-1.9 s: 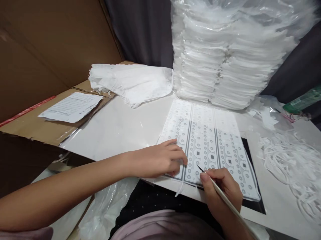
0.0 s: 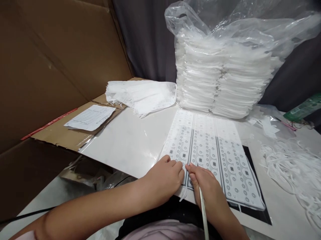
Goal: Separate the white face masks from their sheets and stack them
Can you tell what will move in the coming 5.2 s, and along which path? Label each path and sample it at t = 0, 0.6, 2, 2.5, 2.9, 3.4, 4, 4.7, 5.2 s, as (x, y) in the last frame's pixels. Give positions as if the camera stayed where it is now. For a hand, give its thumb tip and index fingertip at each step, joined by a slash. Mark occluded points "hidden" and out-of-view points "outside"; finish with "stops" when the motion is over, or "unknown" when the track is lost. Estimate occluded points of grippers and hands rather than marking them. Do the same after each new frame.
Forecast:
white pointed picking tool: (203, 205) (203, 201) (188, 198) (181, 199) (195, 172) (209, 145) (198, 131) (199, 134) (199, 134)
left hand: (175, 182)/(178, 175) (153, 153)/(156, 152) unknown
right hand: (192, 174)/(185, 168) (192, 174)/(188, 166) (167, 181)/(168, 189) (166, 177)/(166, 186) (166, 185)/(161, 184) (183, 140)/(185, 142) (180, 125)/(182, 129) (180, 127)/(182, 131) (179, 127)/(181, 131)

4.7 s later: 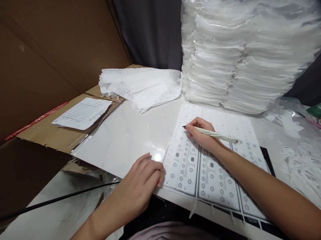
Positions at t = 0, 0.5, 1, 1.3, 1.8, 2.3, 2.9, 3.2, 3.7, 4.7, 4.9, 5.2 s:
white pointed picking tool: (211, 134) (211, 135) (209, 133) (207, 137) (207, 136) (195, 162) (215, 141) (206, 142) (199, 158) (223, 132) stops
left hand: (153, 177)/(160, 187) (165, 179)/(168, 185) (161, 183)/(173, 189) (179, 164)/(184, 149) (177, 163)/(184, 148) (177, 163)/(185, 145) (176, 162)/(183, 148) (176, 163)/(182, 148) (176, 163)/(183, 147) (187, 125)/(184, 123) (193, 101)/(185, 100) (183, 123)/(178, 116)
right hand: (187, 125)/(189, 129) (186, 126)/(188, 130) (186, 128)/(187, 130) (183, 133)/(182, 136) (183, 133)/(181, 137) (182, 139)/(181, 145) (188, 134)/(188, 137) (182, 134)/(181, 137) (183, 138)/(182, 147) (200, 118)/(201, 122) (201, 117)/(203, 123) (203, 114)/(201, 119)

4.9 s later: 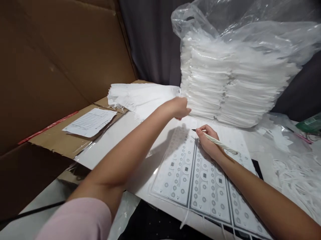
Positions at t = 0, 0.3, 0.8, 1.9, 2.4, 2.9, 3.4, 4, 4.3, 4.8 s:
white pointed picking tool: (215, 141) (215, 143) (203, 151) (189, 156) (192, 156) (192, 155) (192, 157) (188, 157) (204, 153) (216, 153)
left hand: (190, 115)/(183, 114) (181, 134)/(177, 128) (180, 145)/(186, 125) (180, 147)/(186, 124) (181, 147)/(186, 123) (181, 146)/(187, 124) (181, 146)/(187, 125) (182, 147)/(188, 124) (178, 146)/(186, 129) (180, 152)/(187, 131)
right hand: (196, 129)/(199, 135) (198, 126)/(197, 131) (187, 140)/(196, 140) (188, 144)/(186, 146) (185, 140)/(189, 146) (185, 141)/(190, 144) (185, 140)/(190, 147) (184, 142)/(187, 146) (193, 137)/(201, 140) (194, 144)/(194, 144)

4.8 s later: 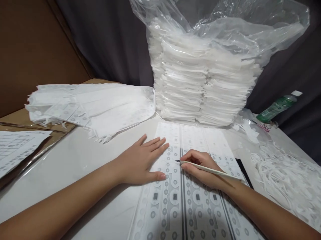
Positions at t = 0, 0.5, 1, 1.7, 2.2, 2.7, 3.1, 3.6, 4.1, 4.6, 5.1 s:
white pointed picking tool: (210, 170) (206, 169) (202, 190) (229, 174) (227, 172) (219, 191) (241, 172) (242, 173) (231, 200) (251, 185) (249, 184)
left hand: (165, 178)/(170, 145) (169, 179)/(172, 146) (169, 190)/(174, 149) (167, 194)/(181, 164) (163, 199)/(181, 167) (162, 207)/(178, 172) (204, 185)/(204, 183) (201, 204)/(210, 187) (199, 209)/(208, 189) (195, 170)/(193, 171) (191, 158)/(190, 163)
right hand: (182, 164)/(181, 162) (180, 169)/(179, 168) (177, 171)/(177, 178) (199, 166)/(198, 168) (198, 164)/(196, 167) (201, 170)/(198, 175) (213, 164)/(213, 166) (212, 165)/(210, 167) (213, 173)/(207, 176) (217, 162)/(217, 165) (217, 163)/(216, 164)

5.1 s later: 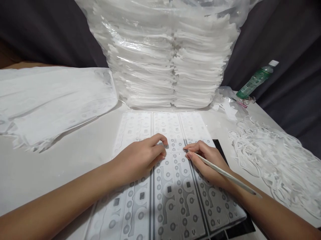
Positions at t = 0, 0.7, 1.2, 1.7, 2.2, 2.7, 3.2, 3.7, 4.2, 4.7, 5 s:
white pointed picking tool: (221, 171) (236, 158) (235, 159) (235, 158) (223, 186) (251, 158) (249, 159) (236, 170) (279, 206) (276, 211) (257, 186)
left hand: (161, 154)/(162, 159) (174, 154)/(172, 158) (178, 147)/(179, 153) (189, 164)/(188, 158) (191, 191)/(202, 161) (191, 190)/(204, 166) (192, 190)/(204, 166) (192, 190)/(202, 166) (194, 224)/(213, 196) (197, 196)/(207, 193) (206, 145)/(207, 148)
right hand: (190, 154)/(189, 155) (208, 147)/(207, 148) (206, 152)/(204, 152) (205, 151)/(203, 152) (209, 155)/(203, 156) (219, 149)/(217, 151) (218, 149)/(215, 151) (221, 151)/(219, 154) (235, 178)/(232, 179) (240, 178)/(233, 177) (244, 177)/(242, 177)

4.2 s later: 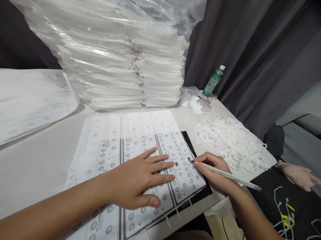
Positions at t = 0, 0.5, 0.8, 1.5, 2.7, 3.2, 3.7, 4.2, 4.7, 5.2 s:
white pointed picking tool: (224, 174) (222, 178) (211, 164) hidden (223, 178) (214, 191) (208, 184) (202, 212) (206, 186) (193, 194)
left hand: (161, 207)/(178, 180) (163, 183)/(172, 178) (172, 139)/(174, 142) (175, 136)/(177, 141) (175, 195)/(186, 172) (170, 204)/(184, 175) (163, 235)/(183, 186) (162, 235)/(183, 186) (158, 179)/(168, 169) (155, 178)/(166, 156)
right hand: (196, 162)/(196, 164) (200, 161)/(196, 162) (203, 160)/(201, 159) (203, 163)/(195, 161) (195, 165)/(193, 168) (201, 163)/(197, 166) (181, 172)/(180, 177) (181, 176)/(177, 179) (174, 168)/(175, 176) (164, 184)/(164, 191)

